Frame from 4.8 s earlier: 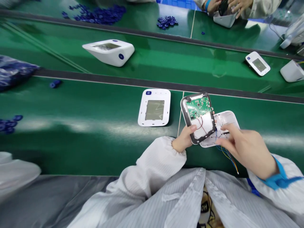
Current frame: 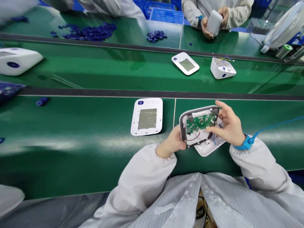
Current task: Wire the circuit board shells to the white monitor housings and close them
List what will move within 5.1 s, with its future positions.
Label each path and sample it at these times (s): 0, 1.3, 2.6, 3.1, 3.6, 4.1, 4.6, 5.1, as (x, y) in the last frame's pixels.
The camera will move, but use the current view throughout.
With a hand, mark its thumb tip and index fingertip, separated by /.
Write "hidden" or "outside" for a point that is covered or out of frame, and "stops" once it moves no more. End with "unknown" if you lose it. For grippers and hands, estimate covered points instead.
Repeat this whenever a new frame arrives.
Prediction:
white display shell with green circuit board: (199, 125) (196, 121) (201, 119) (202, 118) (201, 119) (205, 120) stops
left hand: (176, 137)/(194, 125) (202, 148)/(202, 117) (199, 137)/(206, 118) (200, 138)/(207, 118) (198, 138)/(206, 117) (201, 142)/(206, 112) (205, 145)/(208, 114) (205, 145)/(207, 113)
right hand: (206, 130)/(212, 108) (209, 120)/(209, 124) (207, 120)/(206, 125) (206, 120)/(206, 125) (206, 120)/(206, 123) (206, 134)/(208, 120) (210, 130)/(208, 130) (209, 130)/(207, 130)

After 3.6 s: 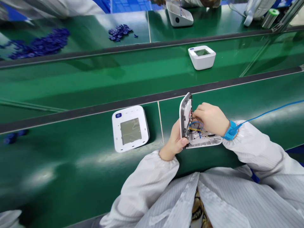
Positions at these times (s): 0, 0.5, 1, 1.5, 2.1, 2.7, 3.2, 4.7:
white display shell with green circuit board: (186, 119) (190, 120) (192, 121) (191, 120) (193, 120) (203, 129) (204, 131) (204, 125)
white monitor housing with wires: (203, 136) (203, 136) (203, 136) (203, 136) (203, 136) (207, 138) (204, 137) (205, 129)
left hand: (184, 142)/(192, 115) (189, 145)/(189, 110) (193, 148)/(193, 111) (194, 147)/(192, 111) (194, 148)/(192, 112) (200, 149)/(201, 120) (197, 152)/(208, 126) (192, 109)/(191, 104)
right hand: (194, 118)/(195, 120) (195, 133)/(195, 118) (199, 128)/(198, 128) (198, 129)/(196, 129) (199, 127)/(199, 128) (201, 121)/(201, 119) (218, 108)/(213, 111) (209, 114)/(205, 107)

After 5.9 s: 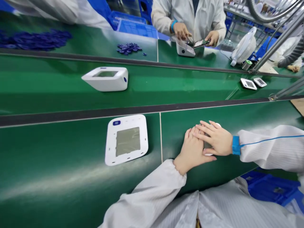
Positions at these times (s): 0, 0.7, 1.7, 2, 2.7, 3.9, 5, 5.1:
white display shell with green circuit board: (207, 139) (209, 142) (212, 142) (210, 149) (204, 143) (198, 122) (172, 72) (172, 72)
white monitor housing with wires: (208, 142) (211, 145) (213, 133) (210, 141) (203, 136) (198, 132) (174, 76) (174, 76)
white display shell with green circuit board: (248, 84) (248, 84) (248, 84) (248, 84) (248, 84) (248, 84) (204, 84) (204, 83)
left hand: (216, 159)/(207, 129) (216, 157)/(207, 128) (214, 151)/(201, 127) (199, 150)/(194, 126) (207, 151)/(196, 134) (176, 122)/(183, 118) (196, 133)/(197, 130) (196, 134)/(197, 130)
right hand: (201, 154)/(193, 134) (198, 138)/(192, 121) (217, 133)/(216, 121) (213, 154)/(221, 124) (212, 150)/(212, 134) (212, 117)/(204, 118) (203, 91)/(209, 84) (202, 90)/(206, 86)

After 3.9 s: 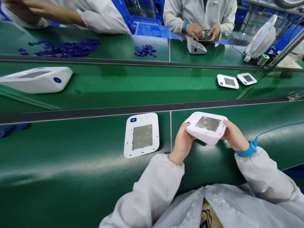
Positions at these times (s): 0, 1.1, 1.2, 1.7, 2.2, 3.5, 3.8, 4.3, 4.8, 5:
white display shell with green circuit board: (207, 124) (183, 72) stops
white monitor housing with wires: (207, 134) (185, 77) stops
white display shell with green circuit board: (228, 82) (215, 83) (215, 82) (208, 87) (168, 121) (141, 132) stops
white display shell with green circuit board: (247, 79) (247, 79) (247, 79) (247, 79) (247, 79) (190, 117) (187, 137) (140, 127) (134, 125) (132, 128)
left hand: (185, 121)/(193, 118) (205, 133)/(205, 130) (205, 134)/(205, 130) (199, 129)/(192, 116) (178, 131)/(154, 113) (193, 147)/(175, 126) (189, 151)/(181, 134) (156, 138)/(142, 126) (148, 139)/(137, 123) (152, 141)/(137, 126)
right hand: (222, 119)/(214, 118) (213, 90)/(220, 83) (213, 89)/(217, 84) (214, 91)/(211, 91) (195, 114)/(191, 113) (199, 126)/(189, 127) (197, 142)/(189, 139) (192, 121)/(189, 121) stops

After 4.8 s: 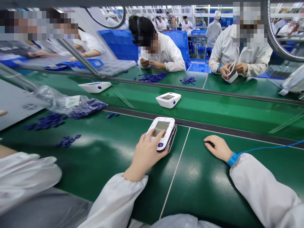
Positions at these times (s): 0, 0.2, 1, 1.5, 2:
left hand: (166, 148)/(164, 132) (168, 150)/(163, 134) (228, 202)/(235, 193) (233, 209)/(234, 195) (232, 196)/(228, 178)
right hand: (206, 143)/(203, 142) (206, 144)/(203, 143) (205, 142)/(210, 149) (206, 139)/(207, 144) (207, 142)/(207, 144)

